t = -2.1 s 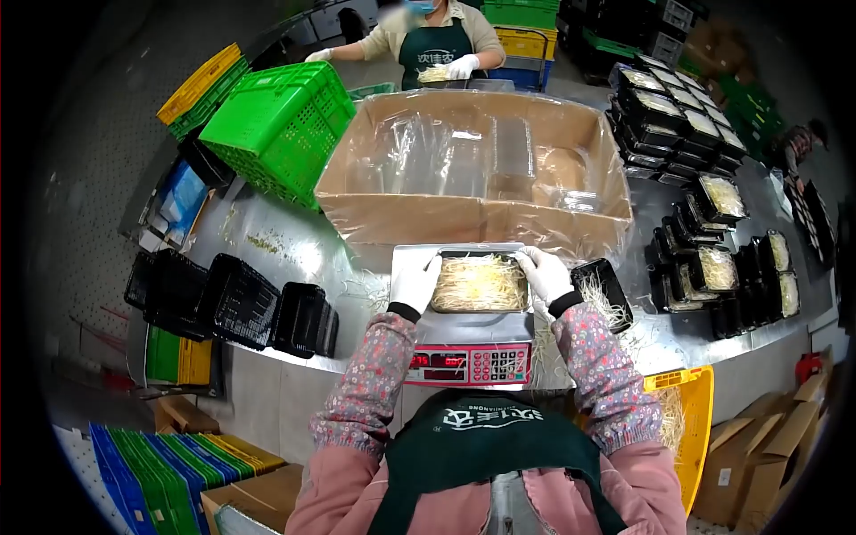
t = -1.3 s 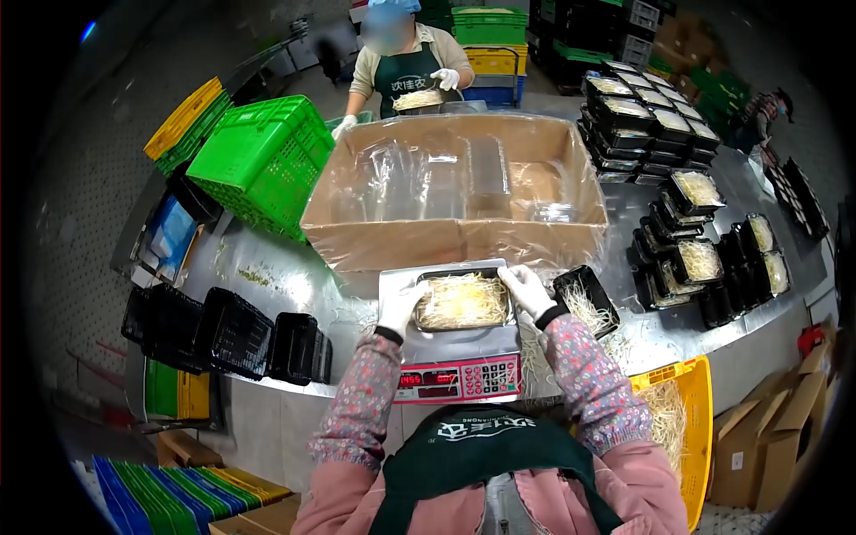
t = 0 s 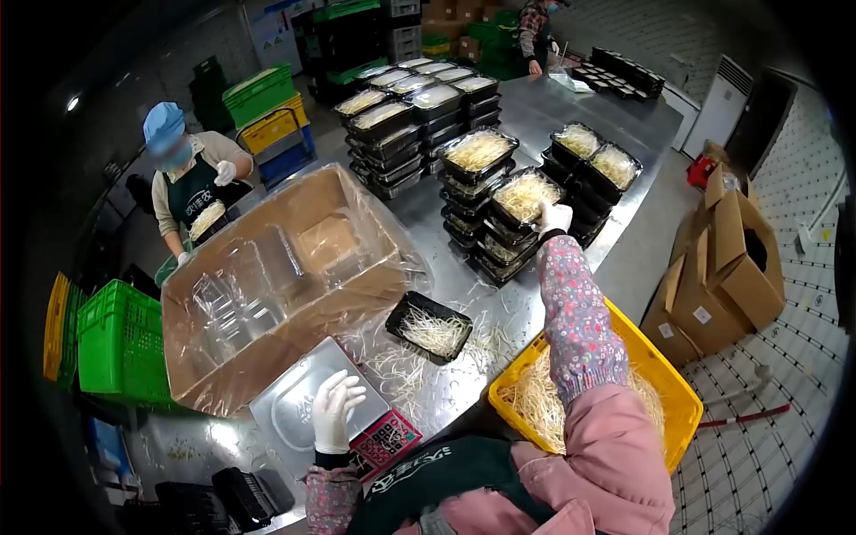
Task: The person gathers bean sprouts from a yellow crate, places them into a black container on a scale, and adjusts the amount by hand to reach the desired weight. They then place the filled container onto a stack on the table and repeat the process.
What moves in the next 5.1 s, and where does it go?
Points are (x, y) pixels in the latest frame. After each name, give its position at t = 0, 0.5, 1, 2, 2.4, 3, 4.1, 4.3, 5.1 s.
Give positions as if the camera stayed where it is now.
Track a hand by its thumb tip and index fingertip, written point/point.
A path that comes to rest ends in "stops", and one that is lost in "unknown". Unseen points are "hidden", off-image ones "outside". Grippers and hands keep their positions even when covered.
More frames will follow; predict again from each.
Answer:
handful of bean sprouts: hidden hidden hidden hidden hidden (611, 376) (567, 414) (580, 399) (601, 396)
left hand: (339, 386)/(341, 373) (341, 386)/(345, 375) (436, 396)/(435, 362) (590, 435)/(598, 410) (576, 404)/(577, 388) (578, 352)/(577, 332) (557, 419)/(579, 379) (567, 406)/(570, 380) (587, 412)/(619, 373)
right hand: (541, 196)/(545, 203) (548, 195)/(548, 209) (660, 373)/(678, 369) (635, 420)/(657, 394) (640, 418)/(650, 397) (638, 401)/(657, 362) (572, 437)/(600, 397) (592, 415)/(601, 392) (595, 432)/(622, 381)

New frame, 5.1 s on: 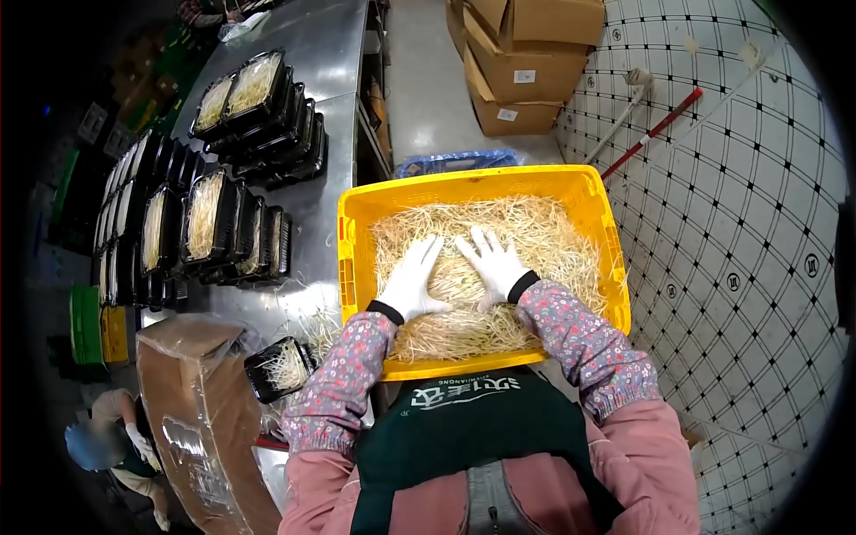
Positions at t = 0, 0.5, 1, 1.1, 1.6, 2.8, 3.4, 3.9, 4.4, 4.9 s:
black tray of bean sprouts: (278, 369) (278, 369) (278, 369) (278, 369) (278, 369) (291, 375) (282, 473) (287, 482) stops
handful of bean sprouts: (453, 277) (468, 280) (446, 284) (447, 291) (411, 320) (410, 260) (279, 478) (286, 479) (292, 473) (287, 467)
left hand: (449, 311)/(441, 246) (446, 306)/(440, 288) (432, 313)/(404, 281) (422, 302)/(407, 287) (255, 372)/(238, 368) (262, 417)/(249, 408) (281, 505)/(268, 498) (285, 508)/(262, 507) (288, 507)/(268, 505) (288, 508)/(271, 507)
right hand: (486, 309)/(460, 242) (501, 265)/(500, 259) (475, 277)/(467, 242) (461, 267)/(459, 230) (440, 348)/(418, 282) (441, 286)/(415, 228) (280, 493)/(264, 490) (300, 511)/(274, 501) (278, 479)/(273, 477) (256, 458)/(248, 450)

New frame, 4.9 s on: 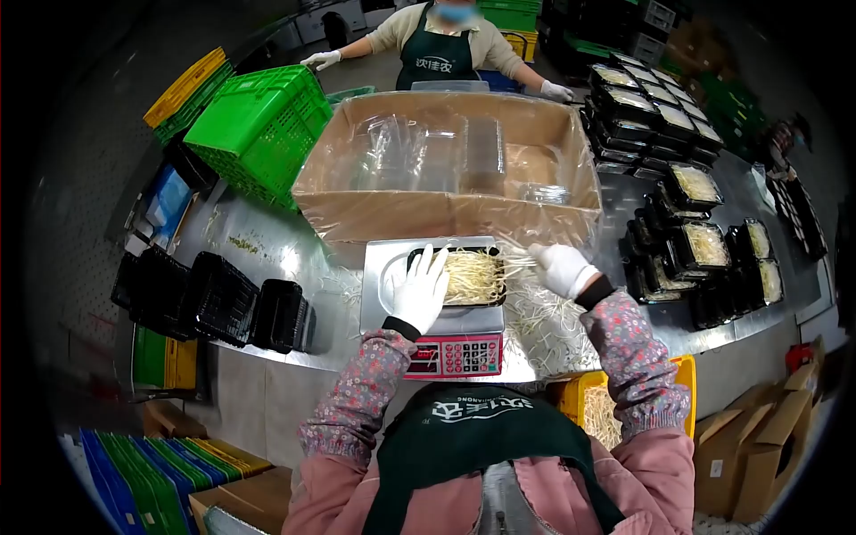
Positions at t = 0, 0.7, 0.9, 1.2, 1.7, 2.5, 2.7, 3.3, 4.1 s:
black plastic tray: hidden (274, 310) (259, 275) (487, 247) (579, 272) (573, 286) stops
left hand: (445, 279)/(442, 253) (282, 328)/(275, 328) (279, 300)/(273, 296) (462, 284)/(476, 277) (445, 260)/(449, 239) (457, 273)/(460, 250) (436, 264)/(439, 237) (449, 280)/(448, 257) (481, 296)/(474, 262)
right hand: (532, 270)/(536, 260) (582, 270)/(578, 263) (591, 235)/(584, 229) (548, 253)/(533, 220) (603, 289)/(616, 261) (525, 267)/(529, 265) (568, 275)/(573, 273) (479, 260)/(487, 259) (493, 296)/(495, 270)

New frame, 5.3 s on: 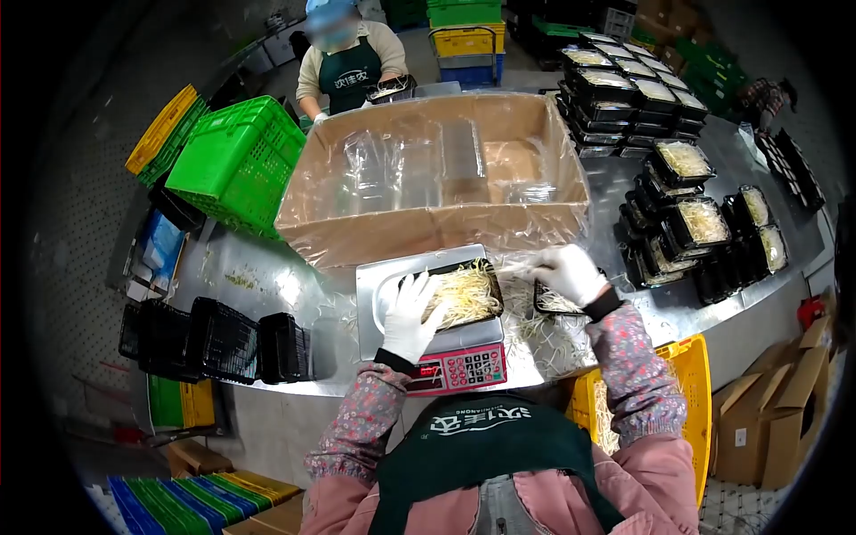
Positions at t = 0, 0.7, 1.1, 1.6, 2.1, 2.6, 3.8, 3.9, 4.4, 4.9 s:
black tray of bean sprouts: (453, 294) (443, 296) (385, 313) (426, 294) (465, 286) (465, 290) (448, 290) (449, 289) (450, 293) (473, 287)
clear plastic lid: hidden hidden hidden hidden hidden (531, 174) (448, 286) (449, 286) (451, 292) (473, 285)
handful of bean sprouts: (463, 294) (458, 308) (398, 312) (440, 294) (475, 288) (465, 291) (448, 291) (450, 290) (451, 294) (473, 287)
left hand: (440, 306)/(429, 279) (448, 297)/(447, 278) (381, 314)/(378, 294) (425, 297)/(422, 274) (457, 291)/(451, 263) (421, 269)/(412, 238) (408, 272)/(405, 259) (409, 272)/(407, 262) (409, 277)/(409, 276) (415, 319)/(410, 312)
right hand: (533, 273)/(538, 270) (438, 285)/(459, 287) (426, 271)/(426, 251) (513, 184)/(527, 172) (513, 191)/(520, 185) (544, 165)/(536, 156) (484, 257)/(490, 249) (482, 257)/(488, 250) (481, 256)/(487, 260) (503, 310)/(512, 307)

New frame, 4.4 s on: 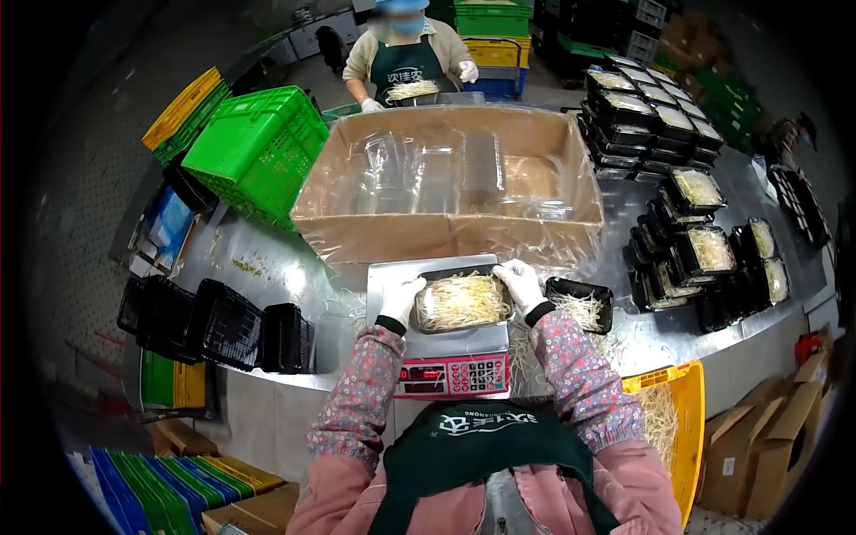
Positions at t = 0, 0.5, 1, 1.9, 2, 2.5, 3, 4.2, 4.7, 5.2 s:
black tray of bean sprouts: (461, 300) (486, 295) (661, 277) (725, 237) (726, 242) (732, 238) (689, 249) (713, 188) (733, 185) (736, 188)
clear plastic lid: (461, 298) (485, 294) (662, 274) (725, 236) (727, 240) (733, 237) (690, 248) (714, 187) (734, 184) (739, 185)
double stack of packed sprout trays: (679, 242) (679, 242) (679, 242) (692, 237) (695, 241) (720, 233) (672, 237) (689, 191) (705, 190) (713, 200)
handful of bean sprouts: (461, 301) (486, 295) (659, 279) (721, 232) (723, 237) (731, 237) (689, 249) (713, 188) (733, 184) (738, 184)
left hand: (421, 281)/(422, 279) (425, 322)/(420, 314) (549, 286)/(548, 254) (700, 199)/(706, 186) (702, 206)/(707, 200) (703, 197)/(707, 191) (638, 224)/(640, 234) (644, 205)/(643, 192) (664, 198)/(660, 189) (683, 202)/(671, 195)
right hand: (494, 266)/(500, 270) (512, 321)/(522, 318) (685, 274)/(690, 273) (712, 239)/(724, 225) (714, 245)/(726, 231) (736, 251)/(752, 237) (662, 308)/(672, 313) (677, 251)/(684, 254) (692, 241)/(695, 248) (702, 241)/(698, 243)

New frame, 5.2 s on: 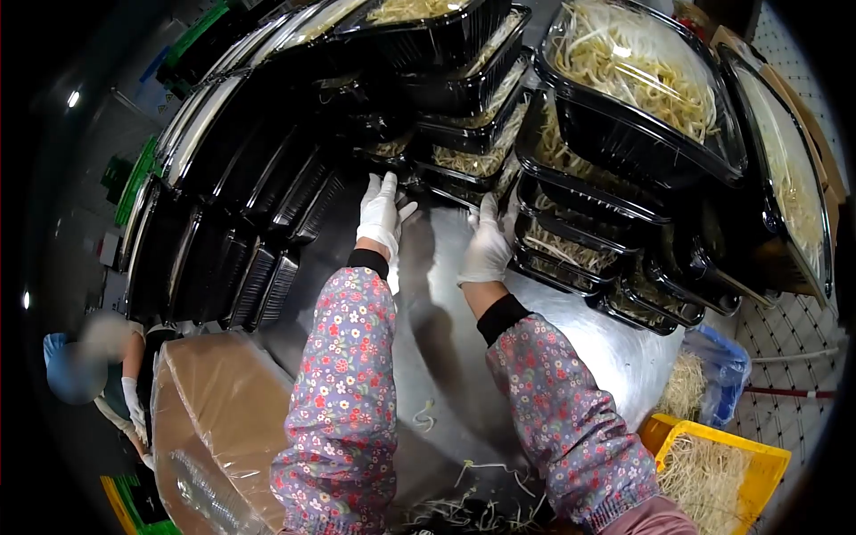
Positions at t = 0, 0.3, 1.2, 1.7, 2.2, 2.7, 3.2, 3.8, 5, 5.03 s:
black tray of bean sprouts: (421, 20) outside stops
clear plastic lid: (417, 8) outside stops
double stack of packed sprout trays: (421, 100) (409, 79) stops
double stack of packed sprout trays: (655, 167) (655, 167) (641, 144) (610, 108) (610, 121) stops
handful of bean sprouts: (415, 9) outside stops
left hand: (391, 172)/(372, 174) (398, 170)/(388, 174) (553, 245)/(539, 238) (557, 217)/(546, 219) outside outside outside outside outside outside
right hand: (490, 194)/(489, 190) (469, 211)/(476, 209) (665, 290)/(654, 277) (661, 257)/(654, 240) (676, 355)/(673, 324) outside unknown

